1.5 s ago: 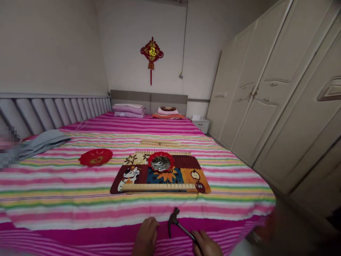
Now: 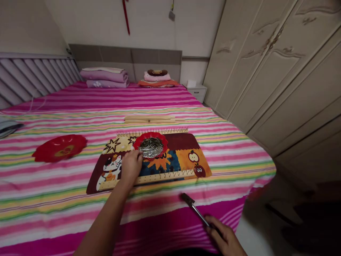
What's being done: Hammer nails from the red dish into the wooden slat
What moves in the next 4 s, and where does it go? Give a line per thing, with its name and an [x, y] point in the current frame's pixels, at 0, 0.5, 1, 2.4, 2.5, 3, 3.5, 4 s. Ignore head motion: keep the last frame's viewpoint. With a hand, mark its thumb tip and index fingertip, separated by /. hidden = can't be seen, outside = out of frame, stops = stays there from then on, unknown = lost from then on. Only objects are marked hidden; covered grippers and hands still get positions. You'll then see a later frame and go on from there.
claw hammer with metal shaft: [200, 215] [201, 211] [201, 213] [199, 212] [199, 212] [190, 206] [171, 183] [194, 183]
small steel nail: hidden [148, 148] [141, 149] [152, 171] [153, 171] [156, 174] stops
left hand: [141, 155]/[143, 154] [146, 151]/[147, 152] [142, 150]/[140, 150] [153, 172]/[153, 171] [154, 172]/[154, 171] [155, 174]/[157, 174] [155, 176]/[157, 177] [146, 154]/[148, 153]
right hand: [206, 226]/[201, 222] [207, 221]/[201, 219] [206, 222]/[200, 219] [205, 221]/[201, 221] [205, 220]/[201, 221] [199, 219]/[191, 204] [179, 193]/[171, 180] [201, 199]/[196, 184]

